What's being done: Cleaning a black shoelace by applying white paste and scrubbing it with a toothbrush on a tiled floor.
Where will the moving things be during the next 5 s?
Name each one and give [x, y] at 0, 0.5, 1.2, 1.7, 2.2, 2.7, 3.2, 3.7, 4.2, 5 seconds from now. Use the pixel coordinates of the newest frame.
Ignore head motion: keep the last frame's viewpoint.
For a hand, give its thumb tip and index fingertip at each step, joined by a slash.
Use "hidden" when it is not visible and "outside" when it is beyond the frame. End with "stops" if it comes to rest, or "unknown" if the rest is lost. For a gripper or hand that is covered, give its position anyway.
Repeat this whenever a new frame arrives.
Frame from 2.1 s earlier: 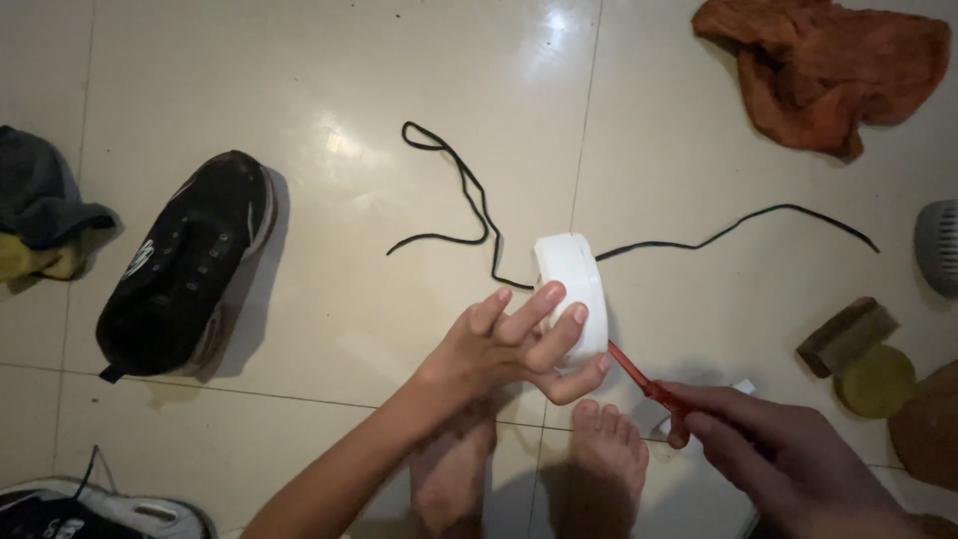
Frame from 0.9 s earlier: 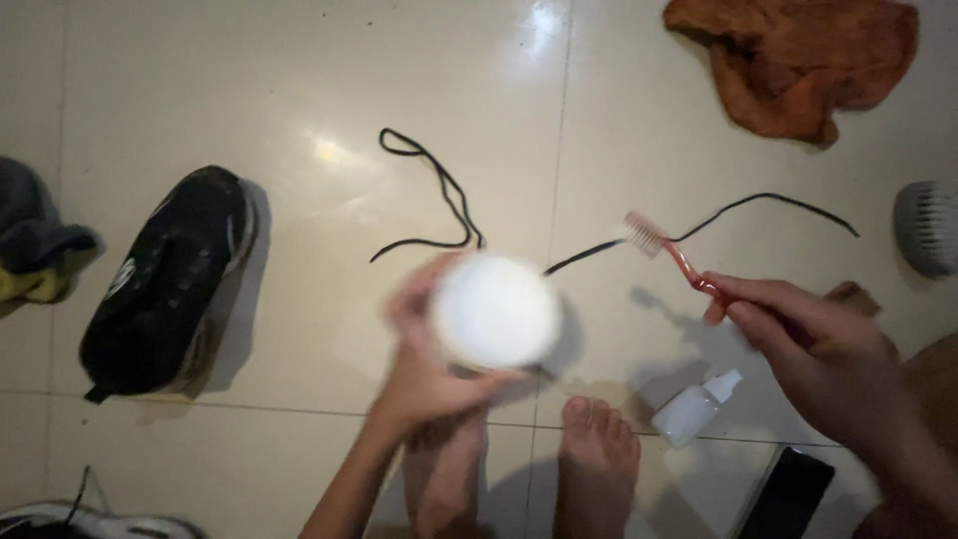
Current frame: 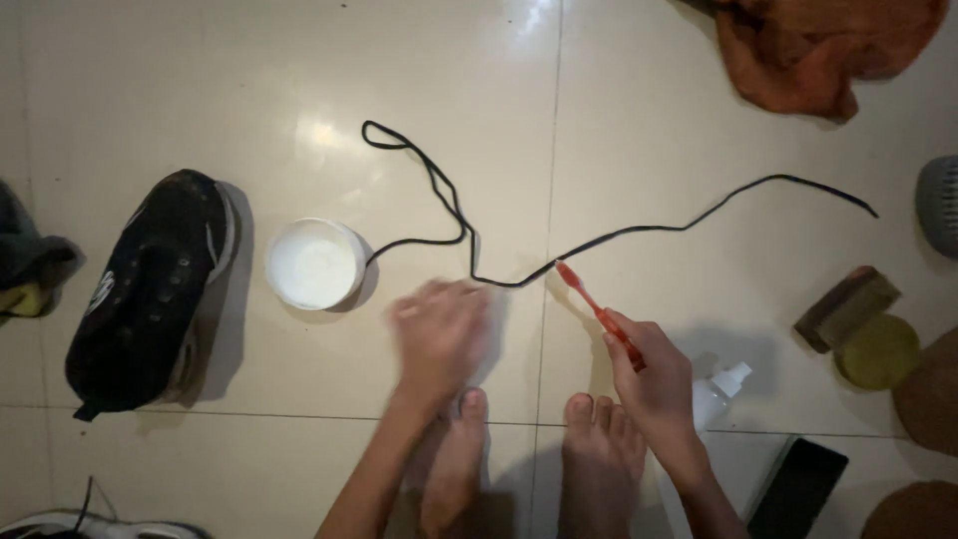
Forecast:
red toothbrush: [600, 314] [598, 307] [616, 300] [594, 309] [622, 294] [653, 281] [617, 292] [599, 303] [599, 306] [606, 299]
black shoelace: [512, 284] [538, 255] [530, 254] [539, 253] [540, 250] [542, 249] [555, 250] stops
left hand: [483, 309]/[491, 295] [535, 289]/[534, 282] [537, 295]/[533, 281] [541, 298]/[538, 278] [540, 297]/[540, 274] [537, 298]/[542, 271] [542, 298]/[547, 270] [545, 293]/[547, 263] [543, 295]/[544, 271] [542, 287]/[545, 262]
right hand: [603, 336]/[608, 313] [608, 329]/[605, 309] [626, 336]/[625, 331] [606, 334]/[598, 316] [633, 328]/[631, 308] [656, 310]/[656, 289] [621, 321]/[621, 298] [613, 336]/[605, 312] [607, 331]/[606, 316] [618, 336]/[616, 308]

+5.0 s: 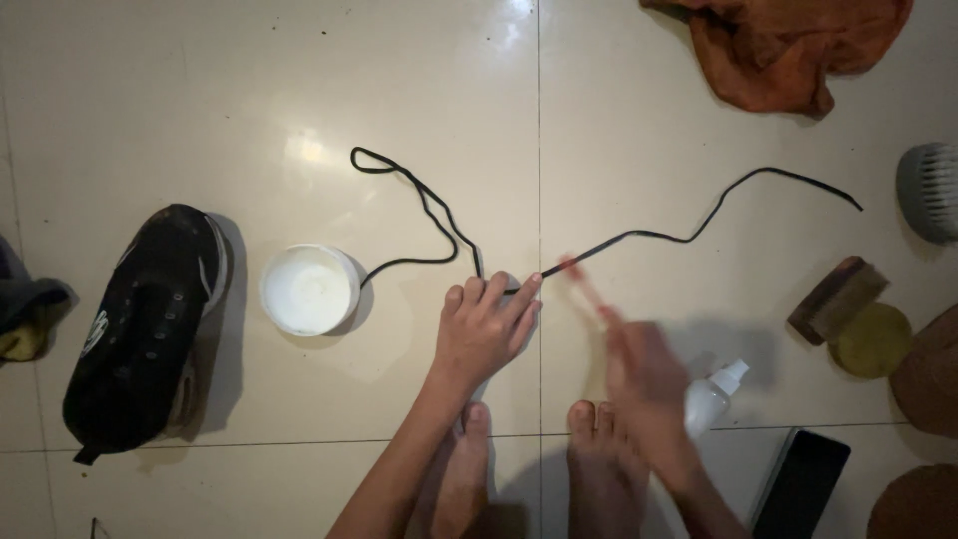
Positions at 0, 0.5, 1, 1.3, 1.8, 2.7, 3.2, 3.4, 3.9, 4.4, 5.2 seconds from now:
red toothbrush: [600, 305] [596, 305] [609, 306] [679, 272] [689, 267] [581, 318] [649, 288] [619, 300] [649, 279] [647, 277] [604, 304]
black shoelace: [542, 275] [543, 274] [543, 275] [541, 275] [541, 274] [515, 287] [542, 273] [543, 273] [537, 278] [558, 280] [552, 275]
right hand: [615, 342]/[611, 314] [613, 345]/[608, 323] [623, 340]/[617, 317] [685, 297]/[684, 287] [690, 293]/[692, 282] [592, 349]/[588, 326] [653, 318]/[656, 296] [622, 327]/[623, 302] [651, 304]/[655, 288] [655, 299]/[653, 285] [619, 338]/[612, 313]

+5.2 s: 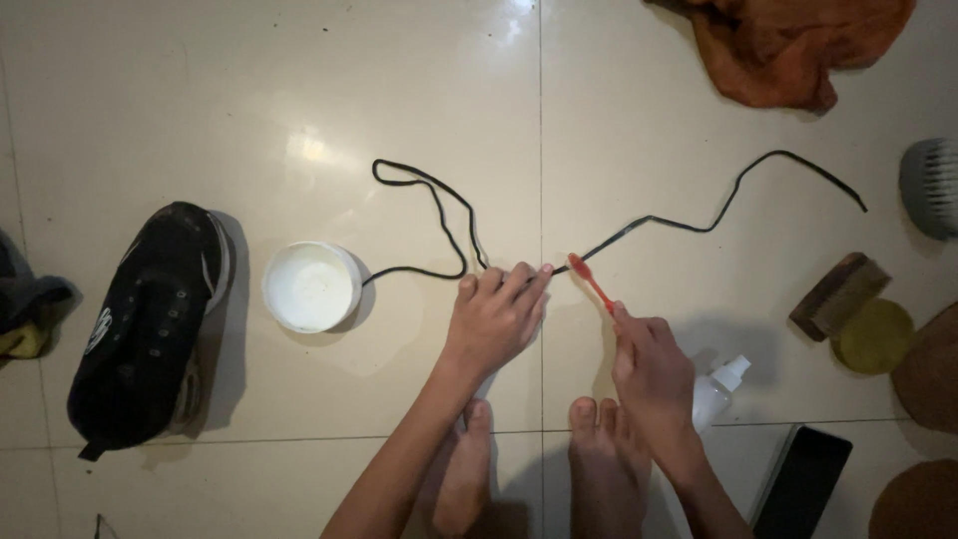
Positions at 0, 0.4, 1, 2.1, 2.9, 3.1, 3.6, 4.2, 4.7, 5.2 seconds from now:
red toothbrush: [606, 301] [612, 298] [588, 314] [636, 283] [638, 283] [662, 274] [643, 285] [861, 193] [865, 129] [573, 338]
left hand: [545, 296]/[546, 277] [531, 312]/[537, 282] [532, 301]/[534, 273] stops
right hand: [622, 334]/[615, 310] [624, 328]/[620, 306] [607, 352]/[598, 320] [648, 308]/[641, 291] [647, 314]/[642, 288] [670, 301]/[666, 272] [652, 317]/[650, 290] [833, 219]/[845, 209] [839, 156]/[841, 153] [588, 367]/[577, 343]

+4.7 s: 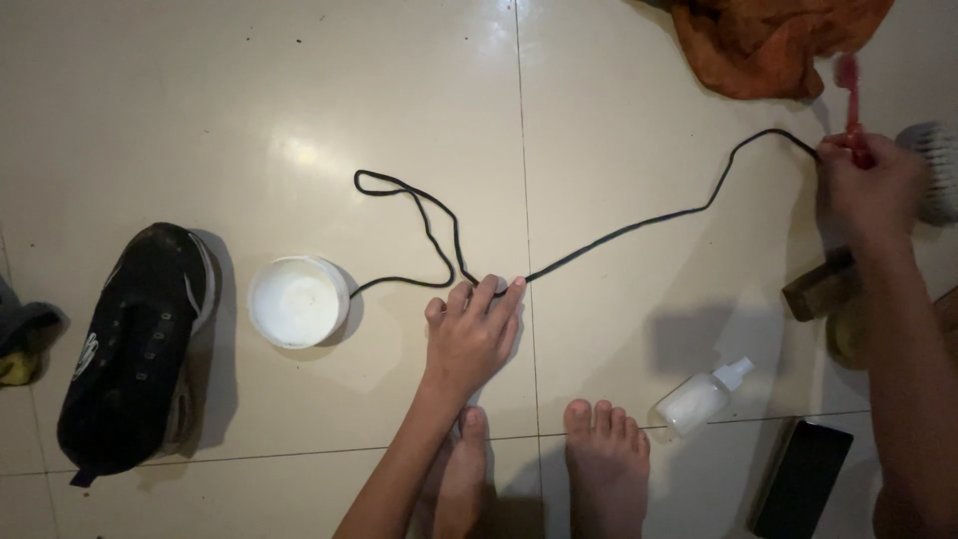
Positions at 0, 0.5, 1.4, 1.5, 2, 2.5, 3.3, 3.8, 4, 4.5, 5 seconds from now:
red toothbrush: [853, 118] [562, 343] [607, 305] [654, 284] [682, 272] [768, 215] [841, 165] [884, 141] [903, 132] [799, 170] [584, 308]
right hand: [827, 146]/[830, 143] [577, 372]/[566, 348] [619, 328]/[609, 327] [656, 310]/[648, 315] [681, 292]/[673, 300] [779, 237]/[759, 248] [844, 185]/[829, 206] [785, 242]/[784, 247] [677, 338]/[679, 340] [588, 411]/[585, 422] [596, 328]/[587, 338]

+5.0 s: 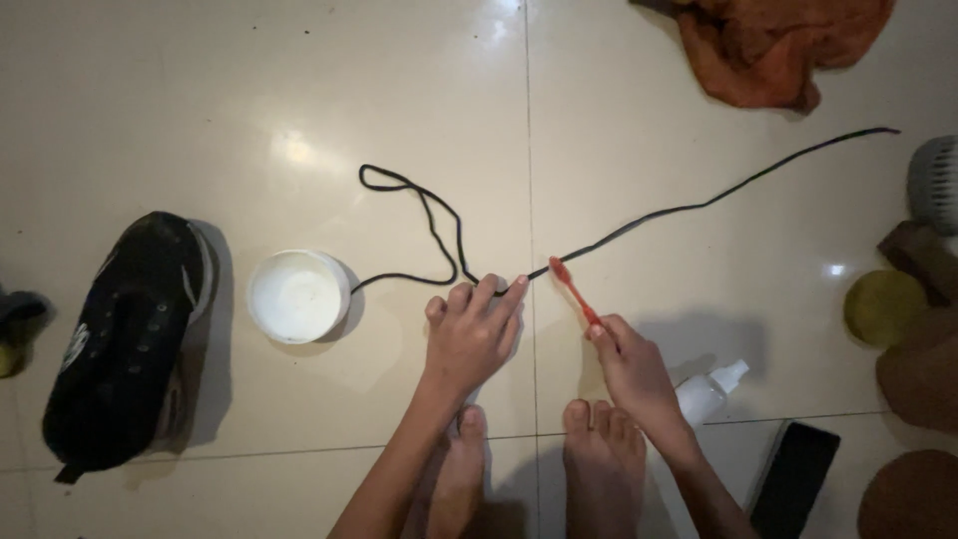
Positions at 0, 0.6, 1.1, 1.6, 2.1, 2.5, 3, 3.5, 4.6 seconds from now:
red toothbrush: [585, 307] [585, 303] [580, 308] [607, 301] [585, 308] [586, 304] [612, 296] [622, 296] [751, 250]
right hand: [597, 326]/[588, 337] [600, 327]/[590, 332] [589, 332]/[581, 341] [617, 321]/[611, 333] [596, 332]/[592, 349] [599, 334]/[590, 329] [623, 325]/[620, 332] [625, 319]/[624, 327] [763, 274]/[751, 301]

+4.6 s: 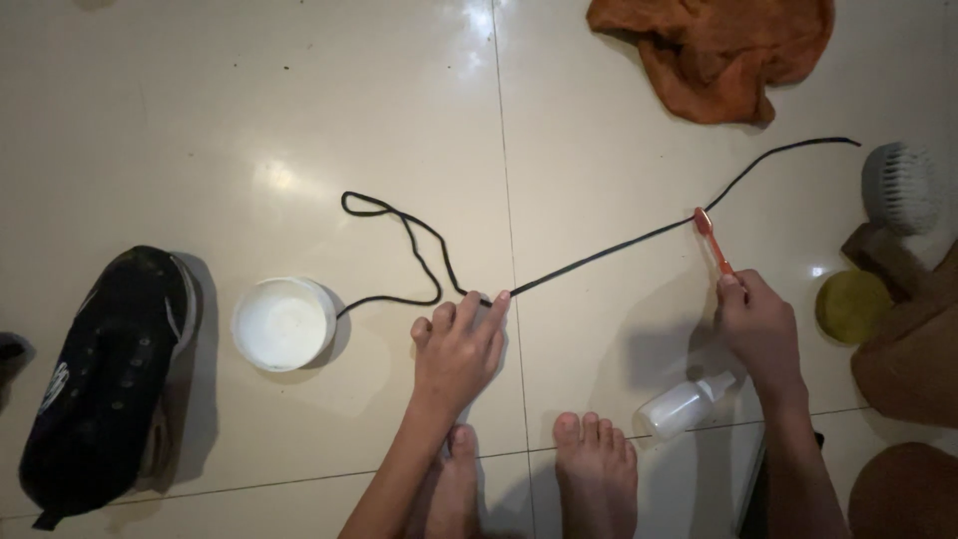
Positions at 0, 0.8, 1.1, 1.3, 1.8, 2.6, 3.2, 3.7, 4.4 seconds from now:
red toothbrush: [720, 258] [798, 203] [824, 180] [838, 168] [861, 134] [560, 323] [583, 317] [582, 317] [591, 310]
left hand: [494, 320]/[503, 298] [494, 321]/[505, 294] [494, 322]/[505, 296] [495, 324]/[507, 295] [498, 318]/[507, 291] [498, 323]/[509, 298] [497, 322]/[509, 298] [512, 297]/[499, 298] [464, 294]/[457, 290]
right hand: [732, 279]/[724, 306] [812, 222]/[796, 238] [828, 196]/[818, 222] [635, 366]/[646, 373] [583, 422]/[577, 427] [572, 343]/[564, 348] [598, 336]/[589, 345] [598, 335]/[588, 349] [607, 327]/[599, 344]

